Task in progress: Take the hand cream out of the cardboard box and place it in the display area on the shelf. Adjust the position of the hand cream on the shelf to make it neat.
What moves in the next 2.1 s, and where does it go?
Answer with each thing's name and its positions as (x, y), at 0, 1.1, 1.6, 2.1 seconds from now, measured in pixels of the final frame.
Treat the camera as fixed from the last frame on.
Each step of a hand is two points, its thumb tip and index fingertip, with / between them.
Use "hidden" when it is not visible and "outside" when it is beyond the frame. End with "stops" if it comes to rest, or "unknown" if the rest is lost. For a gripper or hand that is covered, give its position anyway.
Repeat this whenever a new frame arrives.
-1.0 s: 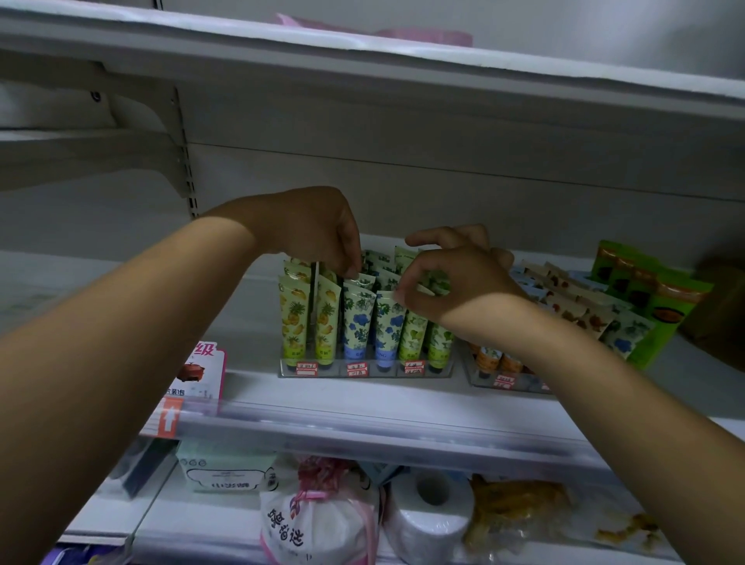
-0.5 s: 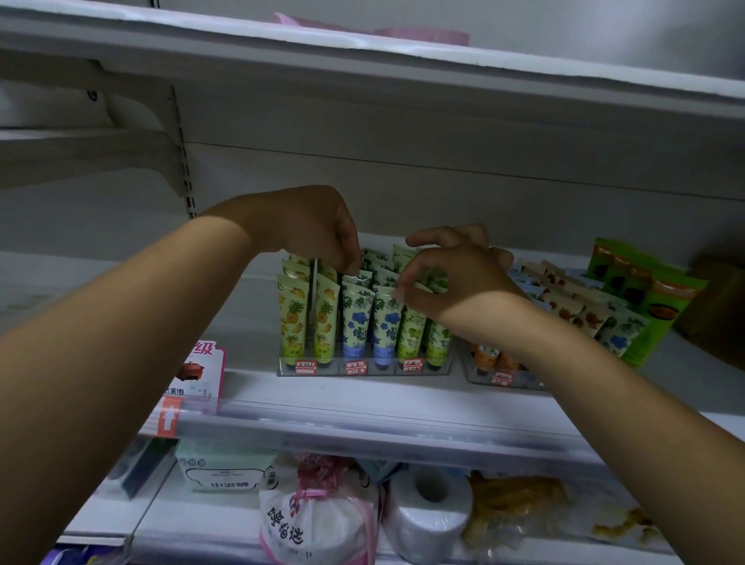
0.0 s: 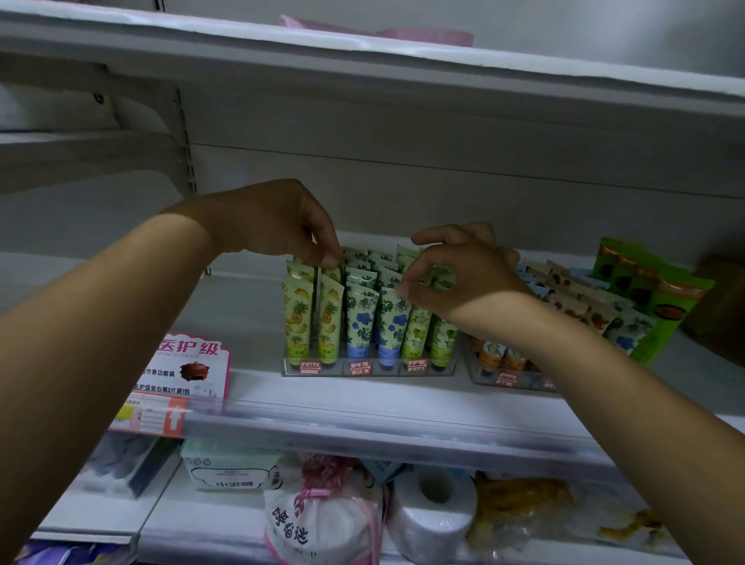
left hand: (336, 263)/(342, 259) (312, 235)/(289, 200) (366, 372)/(269, 312) (356, 375)/(263, 311)
right hand: (396, 287)/(408, 292) (420, 245)/(422, 236) (452, 391)/(488, 352) (440, 392)/(468, 349)

